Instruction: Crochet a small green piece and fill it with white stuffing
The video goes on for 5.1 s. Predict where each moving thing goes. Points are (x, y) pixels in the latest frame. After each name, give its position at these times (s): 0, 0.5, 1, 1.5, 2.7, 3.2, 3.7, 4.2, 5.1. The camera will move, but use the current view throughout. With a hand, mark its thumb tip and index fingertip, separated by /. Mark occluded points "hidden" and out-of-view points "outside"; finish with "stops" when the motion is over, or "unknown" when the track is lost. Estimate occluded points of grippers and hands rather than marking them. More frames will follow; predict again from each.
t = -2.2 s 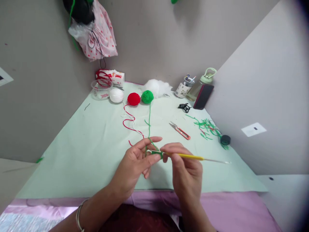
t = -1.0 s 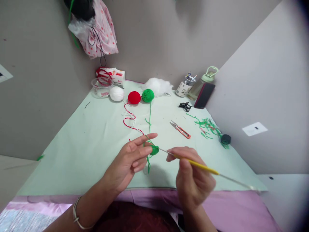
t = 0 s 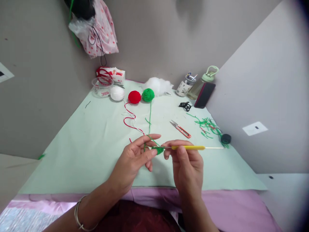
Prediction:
yellow-handled crochet hook: (187, 148) (192, 174) (191, 152) (192, 151) (187, 153) (195, 152) (195, 153) (196, 162) (194, 174)
right hand: (179, 145)/(169, 145) (170, 161)/(161, 153) (176, 147)/(167, 147) (178, 149)/(170, 148) (173, 148)/(167, 149) (179, 149)/(170, 149) (177, 150)/(169, 150) (173, 153)/(167, 148) (171, 161)/(162, 154)

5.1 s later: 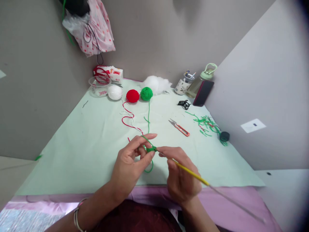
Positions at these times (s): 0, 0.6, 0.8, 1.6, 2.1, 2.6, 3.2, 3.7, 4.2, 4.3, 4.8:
yellow-handled crochet hook: (191, 173) (192, 163) (166, 184) (197, 154) (188, 145) (191, 165) (195, 154) (173, 177) (187, 147) (186, 145) (165, 181)
left hand: (156, 150)/(156, 139) (153, 151)/(156, 139) (159, 151)/(156, 135) (155, 144)/(157, 135) (155, 150)/(157, 137) (153, 151)/(158, 139) (154, 147)/(154, 134) (155, 146)/(156, 135) (155, 148)/(157, 136) (154, 148)/(156, 136) (155, 147)/(153, 133)
right hand: (168, 160)/(160, 153) (168, 156)/(161, 151) (159, 158)/(151, 152) (174, 148)/(168, 145) (179, 144)/(168, 146) (168, 158)/(159, 155) (177, 150)/(169, 149) (162, 155)/(155, 150) (172, 145)/(163, 145) (176, 143)/(166, 145) (159, 159)/(151, 153)

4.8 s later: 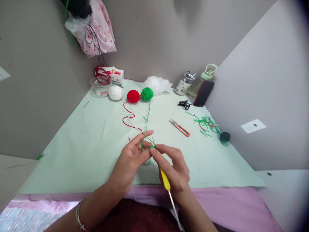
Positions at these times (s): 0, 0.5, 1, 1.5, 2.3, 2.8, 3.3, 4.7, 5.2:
yellow-handled crochet hook: (166, 180) (181, 166) (185, 152) (185, 173) (186, 156) (191, 148) (186, 143) (177, 182) (166, 199)
left hand: (156, 147)/(154, 133) (159, 148)/(157, 134) (156, 148)/(158, 137) (153, 149)/(153, 136) (159, 151)/(160, 137) (155, 145)/(157, 136) (155, 149)/(158, 138) (151, 151)/(154, 140) (150, 150)/(150, 135)
right hand: (160, 158)/(152, 152) (162, 152)/(156, 148) (169, 147)/(163, 146) (164, 159)/(156, 151) (169, 149)/(162, 148) (176, 146)/(168, 145) (178, 142)/(169, 145) (160, 161)/(150, 160) (155, 166)/(144, 159)

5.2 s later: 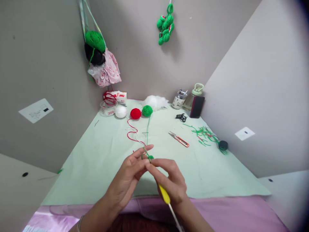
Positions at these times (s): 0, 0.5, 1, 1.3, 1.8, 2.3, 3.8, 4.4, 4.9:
yellow-handled crochet hook: (165, 195) (194, 164) (185, 174) (187, 162) (183, 169) (187, 165) (186, 159) (173, 195) (176, 183)
small green crochet piece: (150, 158) (152, 165) (154, 163) (154, 168) (158, 166) (152, 162) (155, 165) stops
left hand: (151, 157)/(151, 146) (154, 163)/(155, 148) (159, 163)/(156, 146) (158, 167)/(161, 148) (161, 166)/(160, 151) (156, 159)/(155, 149) (156, 164)/(154, 147) (157, 163)/(156, 149) (158, 162)/(156, 147)
right hand: (156, 171)/(147, 164) (177, 162)/(170, 163) (166, 167)/(159, 167) (175, 161)/(168, 163) (169, 163)/(162, 162) (169, 161)/(162, 160) (174, 158)/(166, 161) (161, 172)/(154, 167) (160, 168)/(154, 163)

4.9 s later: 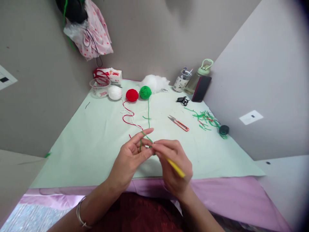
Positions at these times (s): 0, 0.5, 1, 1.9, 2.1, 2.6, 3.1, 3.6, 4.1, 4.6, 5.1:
yellow-handled crochet hook: (176, 168) (180, 145) (183, 140) (189, 144) (186, 166) (188, 144) (187, 153) (182, 140) (165, 178) (186, 149) (181, 152)
small green crochet piece: (151, 148) (154, 151) (151, 154) (150, 149) (149, 149) (151, 148) (148, 146) (151, 149) (151, 147) stops
left hand: (156, 146)/(153, 130) (156, 148)/(158, 137) (154, 152)/(159, 135) (153, 150)/(155, 136) (152, 149)/(155, 136) (152, 145)/(155, 132) (152, 143)/(155, 136) (152, 148)/(154, 137) (153, 146)/(151, 132) (152, 146)/(151, 133) (154, 147)/(153, 134)
right hand: (158, 152)/(151, 147) (164, 143)/(158, 143) (172, 140)/(165, 144) (175, 144)/(165, 145) (166, 156)/(156, 152) (172, 143)/(164, 143) (166, 147)/(160, 144) (172, 139)/(163, 142) (156, 157)/(148, 152) (169, 144)/(162, 146) (160, 148)/(152, 145)

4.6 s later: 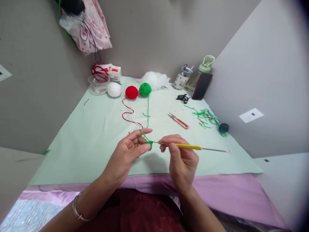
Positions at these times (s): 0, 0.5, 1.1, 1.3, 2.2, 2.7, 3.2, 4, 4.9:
yellow-handled crochet hook: (187, 146) (182, 149) (175, 147) (183, 142) (177, 138) (175, 136) (181, 138) (204, 168) (196, 153)
small green crochet piece: (149, 146) (149, 144) (151, 148) (157, 148) (165, 149) (166, 146) (168, 148) (169, 157) (164, 152)
left hand: (152, 143)/(151, 131) (154, 144)/(153, 131) (155, 147)/(155, 134) (156, 148)/(157, 137) (128, 144)/(128, 132) (149, 184)/(147, 180) (138, 159)/(140, 163) (173, 158)/(170, 136) (170, 154)/(167, 134)
right hand: (170, 142)/(162, 143) (160, 145)/(152, 143) (160, 141)/(152, 142) (167, 141)/(160, 142) (172, 137)/(166, 140) (170, 135)/(167, 137) (174, 136)/(169, 138) (179, 155)/(175, 153) (176, 147)/(169, 147)

